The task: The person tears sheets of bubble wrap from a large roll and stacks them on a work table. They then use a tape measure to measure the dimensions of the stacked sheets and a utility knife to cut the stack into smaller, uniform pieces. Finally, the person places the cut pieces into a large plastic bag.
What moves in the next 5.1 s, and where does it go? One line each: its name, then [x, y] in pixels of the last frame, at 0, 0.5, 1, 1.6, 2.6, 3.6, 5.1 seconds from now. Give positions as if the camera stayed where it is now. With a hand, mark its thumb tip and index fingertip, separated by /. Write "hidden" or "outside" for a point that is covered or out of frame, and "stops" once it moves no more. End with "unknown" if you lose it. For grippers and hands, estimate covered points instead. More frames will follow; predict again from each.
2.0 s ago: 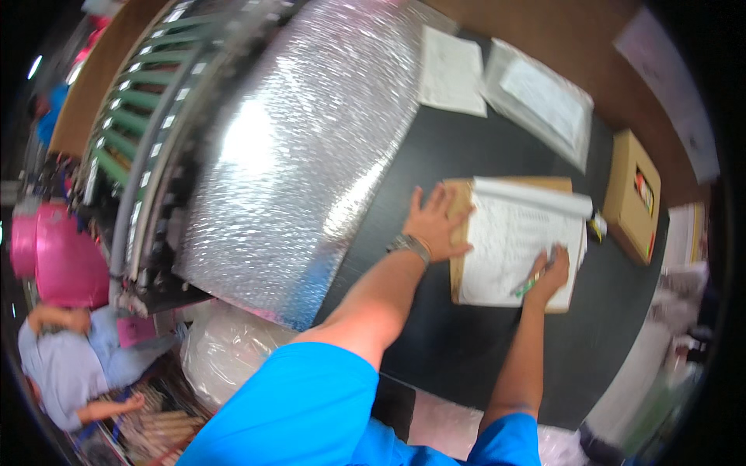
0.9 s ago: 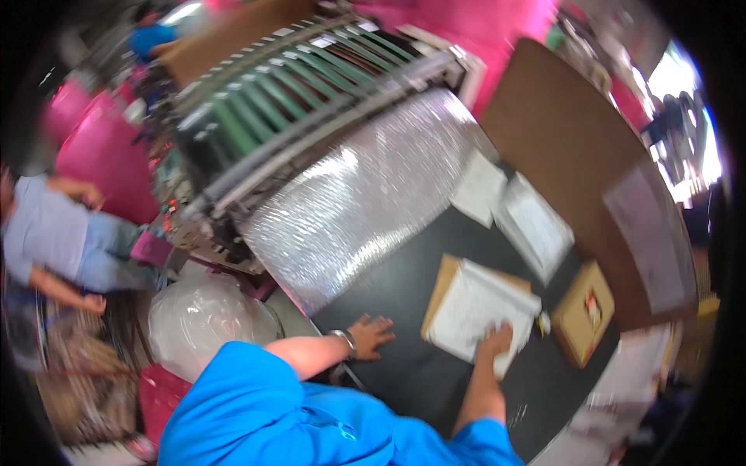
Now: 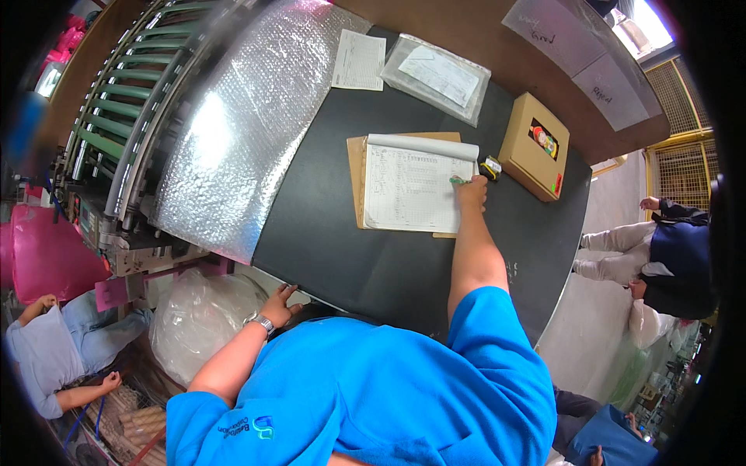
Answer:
clipboard with paper forms: [413, 184] [391, 181] [387, 181] [386, 146] [437, 78] stops
green pen: [462, 182] [448, 176] [448, 186] [476, 170] [445, 68] [427, 73] [427, 73]
left hand: [302, 306]/[296, 284] [343, 208]/[324, 197] [346, 197]/[342, 188] [345, 156]/[349, 147] unknown
right hand: [455, 179]/[475, 179] [442, 175]/[460, 173] [434, 177]/[449, 175] [444, 163]/[452, 162] [447, 85]/[452, 86] [397, 214]/[409, 192] [286, 263]/[291, 260]

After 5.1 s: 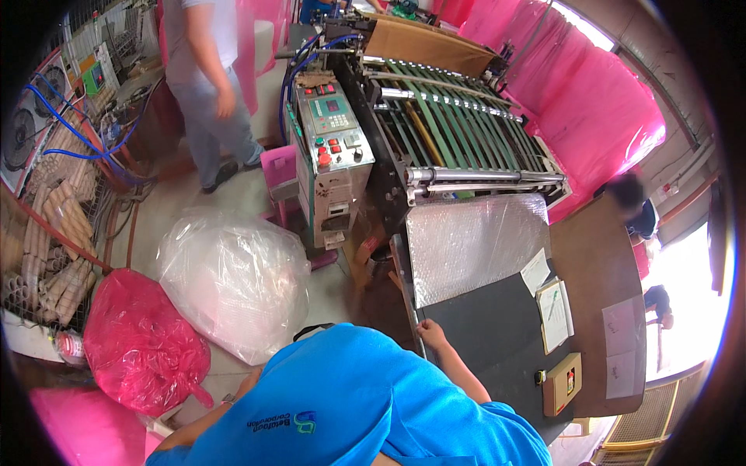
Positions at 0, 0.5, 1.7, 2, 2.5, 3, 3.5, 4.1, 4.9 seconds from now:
left hand: [269, 382]/[264, 375] [296, 357]/[294, 352] [231, 302]/[233, 306] [301, 185]/[304, 183] [316, 157]/[317, 149] [312, 161]/[313, 149] [311, 157]/[312, 145] [295, 271]/[289, 272] [318, 290]/[310, 291]
right hand: [416, 329]/[418, 330] [430, 319]/[434, 312] [434, 326]/[457, 327] [434, 327]/[457, 328] [431, 327]/[455, 328] [428, 325]/[454, 326] unknown

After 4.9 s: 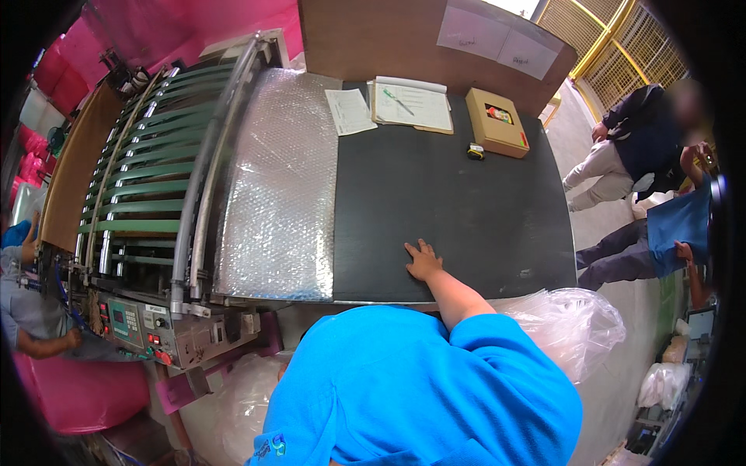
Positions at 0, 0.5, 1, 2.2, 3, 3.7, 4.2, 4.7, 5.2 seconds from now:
black eyeglasses: hidden hidden hidden [301, 327] [334, 179] [353, 109] stops
left hand: [296, 365]/[296, 371] [319, 364]/[320, 370] [331, 377]/[334, 383] [272, 334]/[288, 314] [318, 301]/[299, 295] [327, 348]/[325, 349] [316, 350]/[316, 351] [297, 376]/[297, 377] [299, 386]/[299, 385]
right hand: [408, 267]/[408, 244] [430, 256]/[437, 237] [425, 143]/[415, 146] [335, 301]/[347, 302] [342, 227]/[335, 225] [347, 171]/[354, 157] [376, 269]/[369, 250] [382, 292]/[383, 264] [387, 289]/[390, 254]

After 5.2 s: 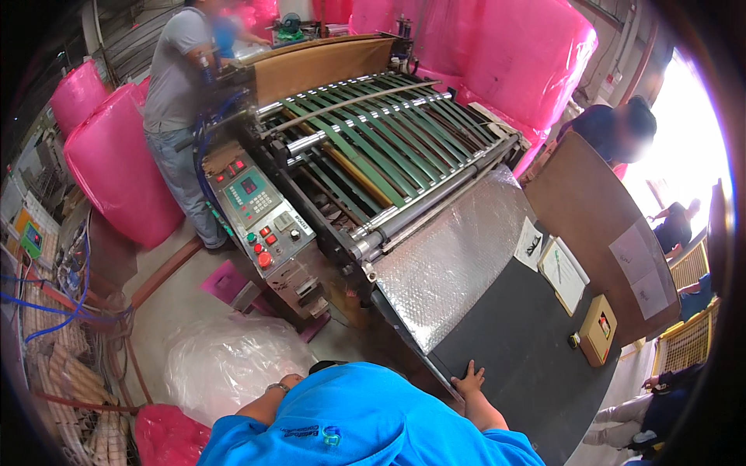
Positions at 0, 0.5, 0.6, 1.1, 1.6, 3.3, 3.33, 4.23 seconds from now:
left hand: [304, 382]/[302, 381] [314, 345]/[314, 338] [308, 316]/[306, 305] [256, 244]/[251, 237] [260, 251]/[255, 252] [251, 261]/[246, 258] stops

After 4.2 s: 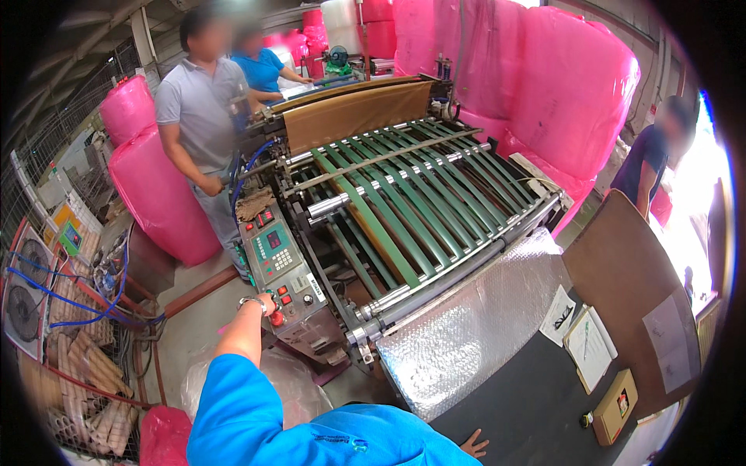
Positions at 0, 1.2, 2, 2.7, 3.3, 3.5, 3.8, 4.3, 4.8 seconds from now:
left hand: [271, 308]/[269, 302] [273, 303]/[270, 295] [273, 306]/[271, 297] [272, 308]/[270, 294] [272, 308]/[270, 295] [272, 308]/[270, 295] [271, 308]/[270, 294] [276, 310]/[272, 295] [299, 368]/[298, 362]

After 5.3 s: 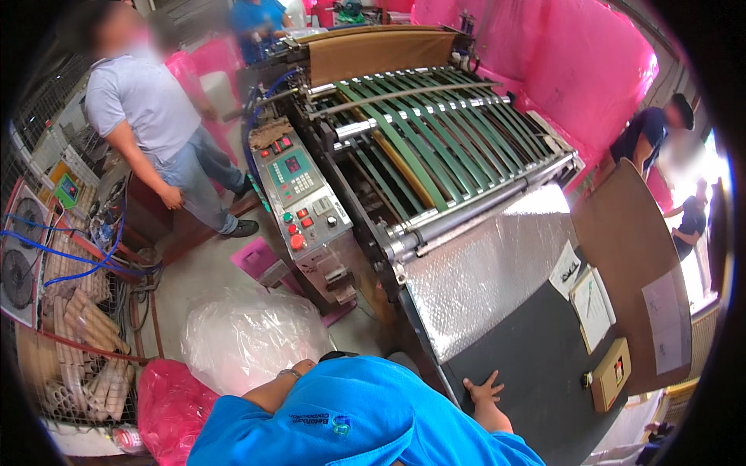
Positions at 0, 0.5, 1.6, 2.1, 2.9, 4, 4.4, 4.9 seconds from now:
bubble wrap strip with red print: hidden hidden [492, 241] [498, 282] [428, 370] [285, 351] [256, 358] [278, 437]
large clear plastic bag: [251, 340] [251, 340] [251, 340] [251, 340] [251, 340] [268, 356] [264, 357] [275, 367]
left hand: [319, 371]/[315, 366] [316, 367]/[311, 362] [333, 404]/[329, 397] [337, 415]/[334, 411] [394, 378]/[392, 365] [253, 396]/[252, 390] [233, 401]/[229, 398] [277, 423]/[277, 415]
right hand: [464, 384]/[499, 374] [463, 382]/[498, 372] [463, 272]/[485, 253] [471, 294]/[476, 281] [417, 391]/[412, 386] [286, 352]/[292, 345] [259, 368]/[264, 366] [272, 438]/[273, 435]

